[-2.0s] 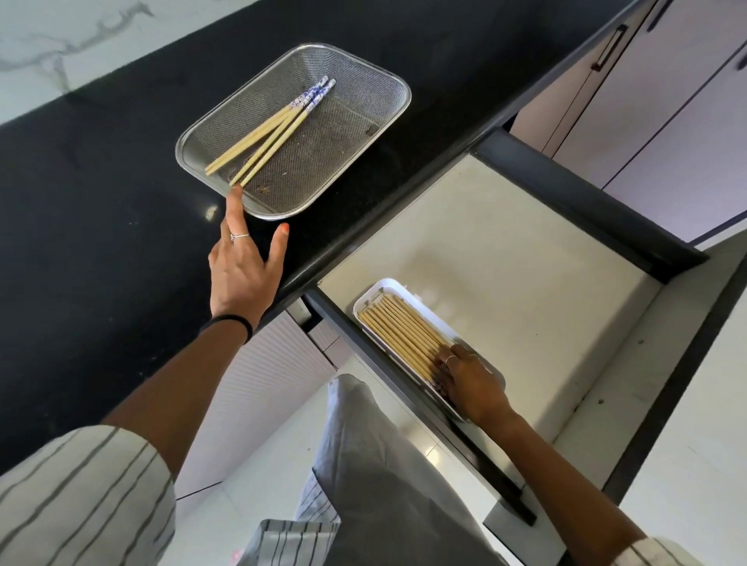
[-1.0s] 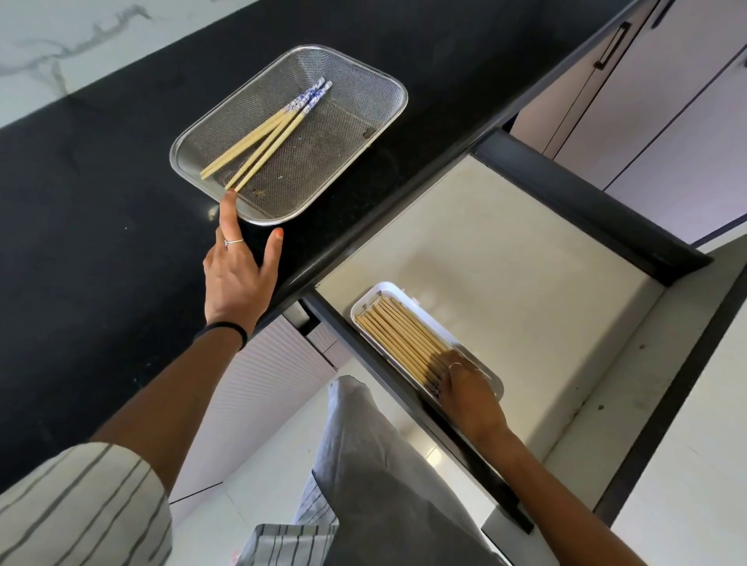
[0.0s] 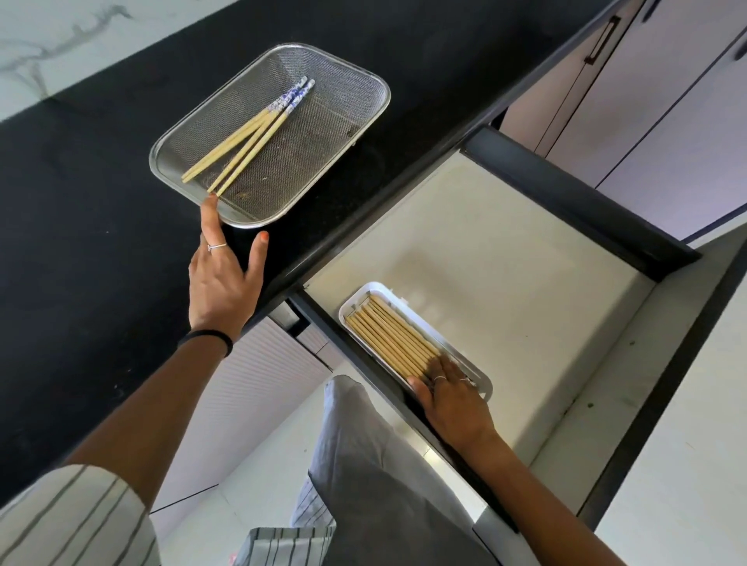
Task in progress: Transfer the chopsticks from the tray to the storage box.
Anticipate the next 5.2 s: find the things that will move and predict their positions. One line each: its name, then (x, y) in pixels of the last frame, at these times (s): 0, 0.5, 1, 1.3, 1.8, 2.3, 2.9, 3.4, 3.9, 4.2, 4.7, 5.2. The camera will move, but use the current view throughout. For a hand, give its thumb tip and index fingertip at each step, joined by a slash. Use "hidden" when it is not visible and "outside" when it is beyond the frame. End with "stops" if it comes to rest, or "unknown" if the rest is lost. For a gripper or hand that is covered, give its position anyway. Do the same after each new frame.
small bunch of wooden chopsticks with blue patterned ends: (251, 135) (251, 135) (251, 135) (251, 135) (251, 135) (251, 135) (251, 135) (251, 135) (251, 135) (251, 135) (250, 132) (261, 115)
right hand: (413, 377)/(427, 357) (416, 383)/(417, 379) (405, 383)/(402, 385) (401, 380)/(396, 360) (401, 360)/(398, 371) (404, 364)/(404, 375) (411, 374)/(414, 353) (405, 374)/(408, 353) (393, 340)/(394, 330) (368, 227)/(360, 218) (269, 146)/(248, 103) (283, 118)/(259, 104)

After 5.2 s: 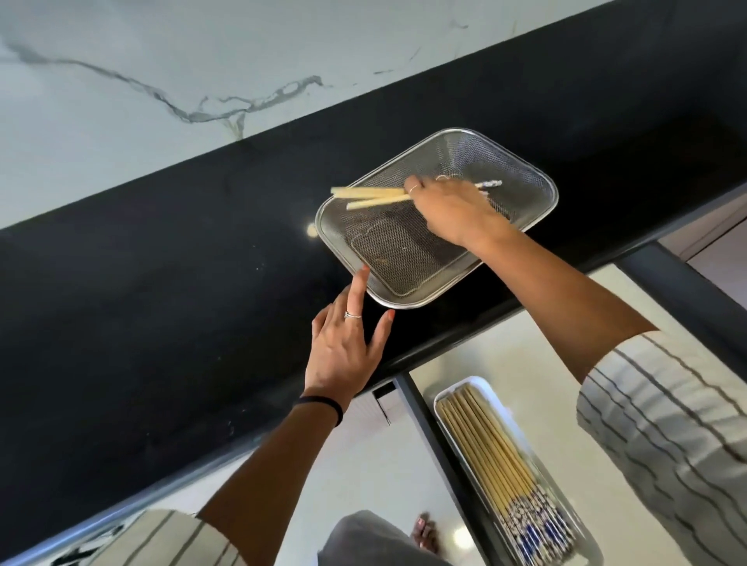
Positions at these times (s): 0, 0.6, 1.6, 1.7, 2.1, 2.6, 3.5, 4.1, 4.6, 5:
small bunch of wooden chopsticks with blue patterned ends: (414, 193) (517, 199) (502, 448) (504, 447) (501, 450) hidden hidden hidden hidden hidden
right hand: (435, 200)/(415, 183) (516, 239)/(513, 231) (496, 457)/(503, 445) (503, 455)/(505, 441) (500, 452)/(496, 429) (501, 493)/(483, 455) (496, 483)/(488, 434) (491, 482)/(472, 444) (493, 490)/(473, 440) (491, 477)/(490, 426)

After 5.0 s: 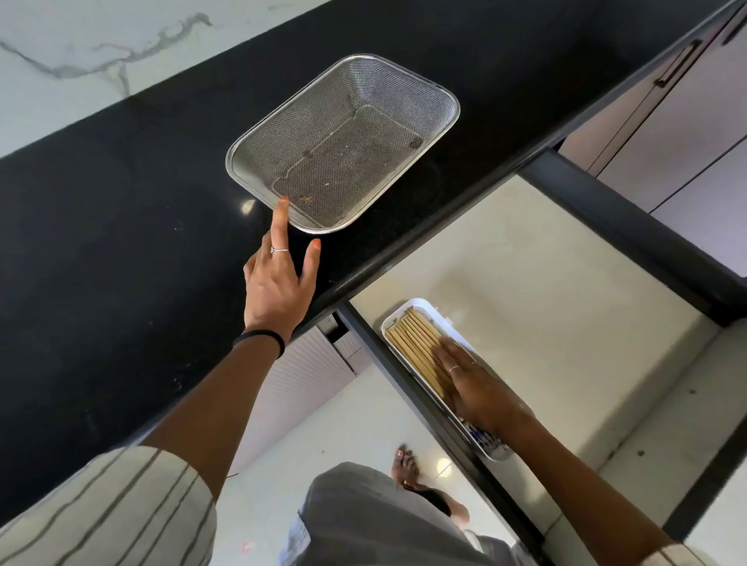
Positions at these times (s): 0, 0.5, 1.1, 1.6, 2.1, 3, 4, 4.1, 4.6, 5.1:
right hand: (442, 385)/(436, 342) (444, 384)/(440, 349) (462, 411)/(437, 376) (453, 400)/(450, 358) (458, 417)/(446, 408) (447, 415)/(445, 383) (446, 415)/(440, 386) (434, 402)/(432, 365) (411, 388)/(416, 363) (426, 390)/(427, 371)

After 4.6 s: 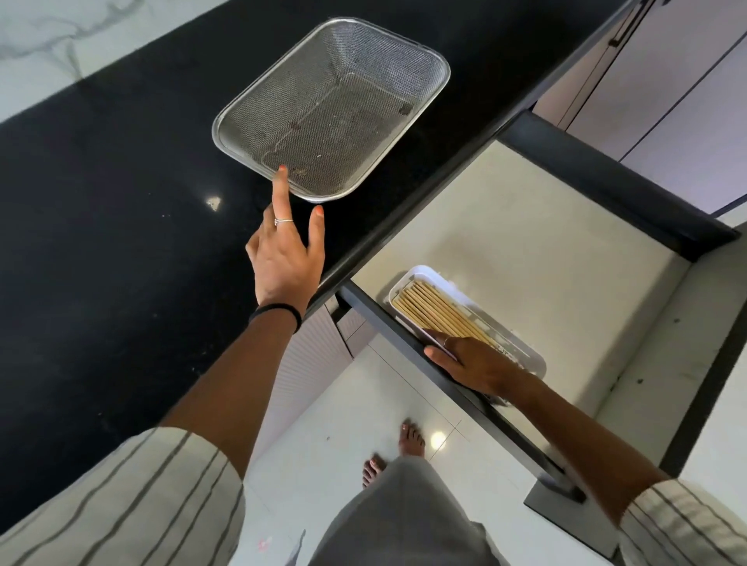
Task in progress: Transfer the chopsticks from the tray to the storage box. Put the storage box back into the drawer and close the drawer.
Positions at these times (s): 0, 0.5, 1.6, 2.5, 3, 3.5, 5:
large pile of wooden chopsticks with blue patterned ends: (455, 328) (457, 330) (523, 358) (551, 356) (551, 356) (551, 356) hidden
kitchen drawer with dark sides: (540, 295) (540, 295) (540, 295) (550, 267) (534, 257) (485, 216) (413, 240)
left hand: (315, 208)/(273, 166) (316, 209)/(275, 167) (522, 353)/(466, 321) (675, 437)/(608, 405) (654, 418)/(586, 396) (596, 349)/(520, 320) (366, 284)/(396, 245)
right hand: (428, 350)/(426, 328) (442, 350)/(436, 335) (547, 372)/(512, 349) (688, 437)/(641, 406) (660, 416)/(631, 391) (576, 347)/(558, 331) (432, 250)/(431, 203)

